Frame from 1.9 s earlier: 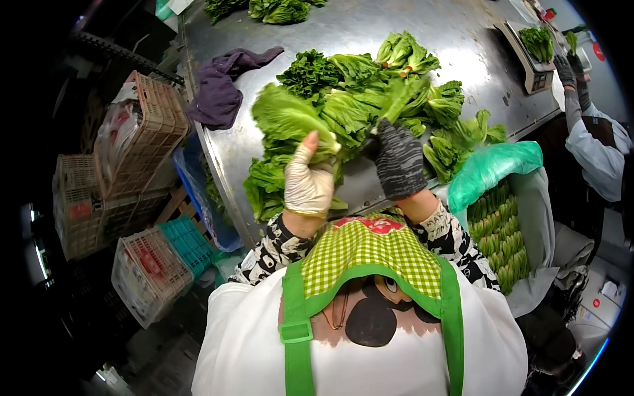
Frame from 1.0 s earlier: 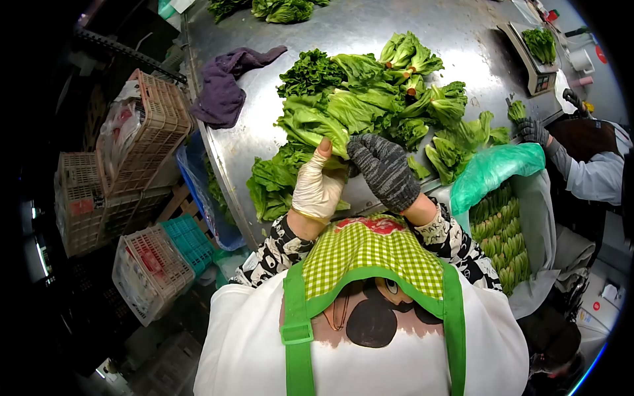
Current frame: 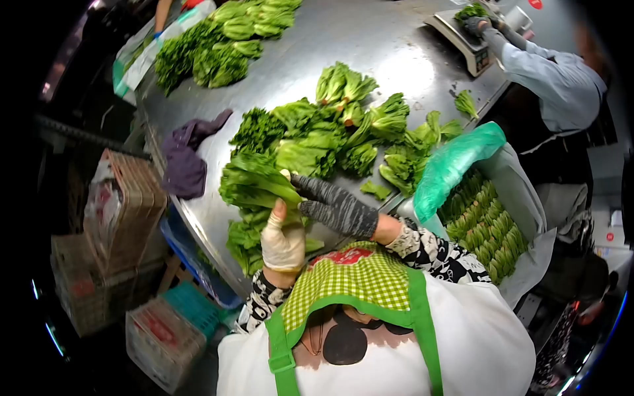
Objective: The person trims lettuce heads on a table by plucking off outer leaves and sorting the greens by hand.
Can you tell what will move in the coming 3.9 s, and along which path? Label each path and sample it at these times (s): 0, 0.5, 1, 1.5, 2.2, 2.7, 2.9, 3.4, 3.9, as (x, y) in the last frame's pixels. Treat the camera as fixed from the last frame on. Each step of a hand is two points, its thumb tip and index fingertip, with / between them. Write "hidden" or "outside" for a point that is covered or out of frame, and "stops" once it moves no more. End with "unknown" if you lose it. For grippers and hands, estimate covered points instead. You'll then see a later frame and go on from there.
bunch of green lettuce: (258, 183) (332, 112) (415, 70) (417, 77) stops
small leafy lettuce head: (390, 117) (390, 117) (390, 117) (385, 119) (354, 160) (332, 173) (341, 174) (340, 175) (328, 173)
left hand: (281, 204)/(288, 188) (318, 164)/(319, 142) (321, 200)/(333, 203) (327, 200)/(340, 197) (336, 186)/(347, 181) (347, 190)/(350, 192) (354, 197)/(357, 199) (347, 195)/(350, 184) (336, 185)/(341, 187)
right hand: (300, 208)/(291, 177) (351, 151)/(345, 144) (416, 98)/(419, 91) (385, 128)/(381, 103) (366, 155)/(365, 125) (363, 189)/(358, 183) (367, 197)/(359, 185) (358, 185)/(357, 182) (353, 189)/(356, 180)

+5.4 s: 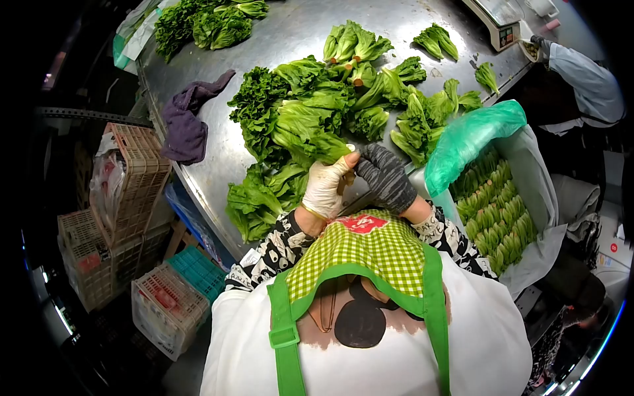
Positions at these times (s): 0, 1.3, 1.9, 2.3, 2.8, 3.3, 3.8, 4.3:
small leafy lettuce head: (322, 144) (347, 131) (338, 137) (330, 144) (324, 143) (329, 140) (335, 141) (332, 148)
left hand: (353, 156)/(351, 153) (344, 146)/(355, 150) (347, 146)/(348, 147) (345, 146)/(348, 146) (333, 140)/(341, 140) (346, 145)/(349, 142) (360, 147)/(351, 139) (353, 150)/(347, 135)
right hand: (357, 164)/(355, 155) (377, 149)/(363, 131) (368, 159)/(369, 150) (370, 150)/(368, 153) (360, 167)/(360, 148) (364, 157)/(359, 157) (368, 151)/(364, 153) (372, 158)/(374, 147)

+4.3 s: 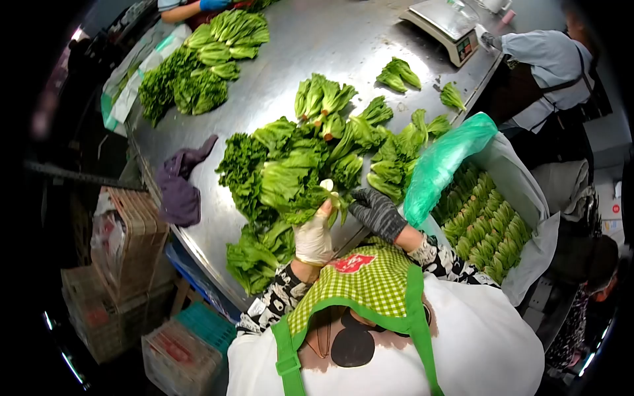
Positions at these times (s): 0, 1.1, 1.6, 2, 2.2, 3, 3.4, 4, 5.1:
small leafy lettuce head: (312, 203) (406, 69) (404, 78) stops
heap of loose lettuce leaves: (259, 252) (259, 252) (259, 252) (268, 250) (277, 244) (245, 270) (212, 282) (185, 284) (185, 284)
large pile of lettuce heads: (277, 166) (277, 166) (277, 166) (277, 166) (277, 166) (277, 166) (277, 166) (275, 166) (275, 138)
small romaine lettuce head: hidden hidden hidden hidden hidden hidden hidden (254, 203) (257, 180)
left hand: (329, 203)/(323, 190) (357, 195)/(361, 194) (297, 265)/(268, 252) (269, 275)/(228, 250) (270, 265)/(240, 235) (266, 277)/(238, 253) (216, 285)/(225, 268) (206, 278)/(169, 274) (258, 197)/(225, 177)
right hand: (350, 205)/(351, 194) (418, 78)/(420, 72) (387, 148)/(379, 136) (352, 212)/(343, 184) (331, 223)/(324, 198) (266, 283)/(249, 270) (245, 288)/(226, 256) (289, 228)/(283, 212) (297, 195)/(296, 176)

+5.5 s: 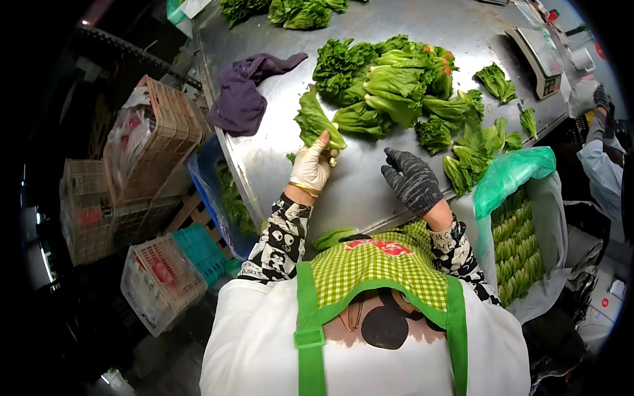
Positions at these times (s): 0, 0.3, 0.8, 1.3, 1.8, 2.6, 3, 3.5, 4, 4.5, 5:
small romaine lettuce head: (317, 122) (313, 145) (299, 162) (292, 165) (297, 159) (279, 193) (332, 93) (309, 135) (291, 158) (284, 161) (281, 163)
small romaine lettuce head: (362, 120) (362, 120) (362, 120) (362, 120) (362, 120) (362, 120) (362, 120) (345, 136) (316, 141) (298, 148) (311, 138)
left hand: (326, 133)/(328, 133) (317, 157)/(326, 155) (308, 163)/(308, 162) (294, 168)/(304, 169) (298, 171)/(309, 167) (305, 182)/(303, 169) (345, 110)/(339, 96) (328, 149)/(330, 145) (314, 159)/(317, 156) (302, 158)/(305, 156) (303, 157)/(305, 159)
right hand: (385, 169)/(387, 151) (354, 163)/(347, 158) (339, 156)/(337, 162) (319, 183)/(319, 164) (325, 176)/(323, 189) (336, 156)/(331, 162) (327, 198)/(328, 194) (334, 193)/(332, 185) (336, 168)/(341, 163) (348, 146)/(345, 150) (332, 162)/(333, 153)

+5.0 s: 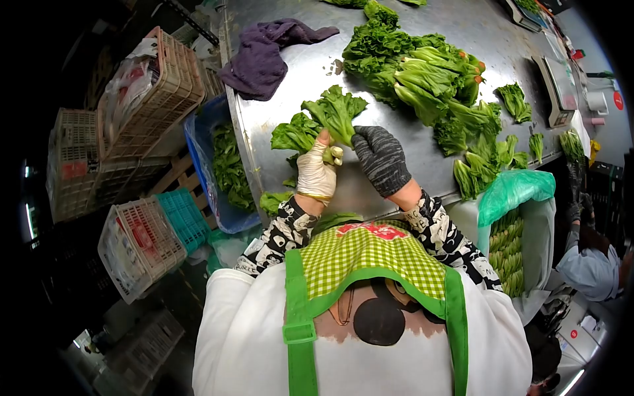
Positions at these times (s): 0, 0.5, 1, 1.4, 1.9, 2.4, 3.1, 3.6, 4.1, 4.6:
small romaine lettuce head: (336, 114) (334, 119) (320, 129) (327, 122) (326, 122) (324, 118) (333, 116) stops
left hand: (324, 132)/(325, 134) (331, 133)/(331, 128) (327, 135)/(328, 132) (336, 138)/(332, 134) (339, 135)/(336, 135) (342, 132)/(340, 127) (346, 135)/(347, 139) (346, 129)/(347, 136) (337, 130)/(338, 131) (331, 127)/(337, 123)
right hand: (354, 143)/(356, 133) (353, 149)/(355, 142) (366, 130)/(361, 133) (355, 147)/(352, 141) (357, 136)/(355, 135) (351, 136)/(353, 136) (360, 145)/(359, 140) (357, 134)/(359, 134) (360, 135)/(364, 138) (359, 154)/(361, 136)

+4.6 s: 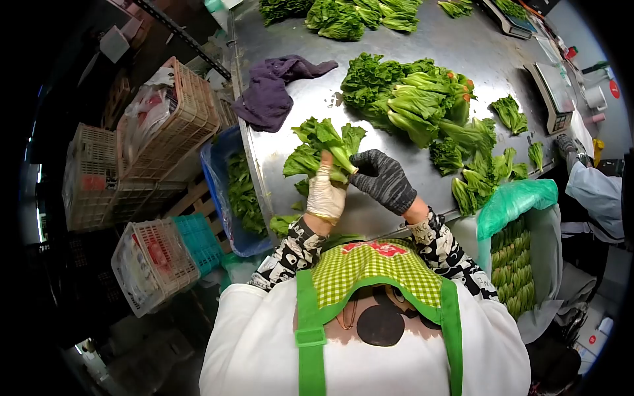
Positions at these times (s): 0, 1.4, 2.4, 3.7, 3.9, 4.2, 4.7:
small romaine lettuce head: (305, 161) (320, 166) (339, 163) (457, 118) (503, 102) (545, 115) (525, 121)
small romaine lettuce head: (330, 143) (349, 151) (365, 146) (460, 123) (506, 104) (547, 116) (529, 122)
left hand: (328, 154)/(334, 150) (352, 173)/(355, 165) (374, 165)/(372, 151) (462, 181)/(437, 138) (431, 176)/(414, 138) (365, 173)/(344, 148) (371, 172)/(335, 142)
right hand: (353, 177)/(355, 161) (360, 200)/(368, 188) (391, 183)/(393, 173) (451, 148)/(472, 108) (498, 110)/(505, 88) (533, 110)/(539, 111) (524, 120)/(531, 118)

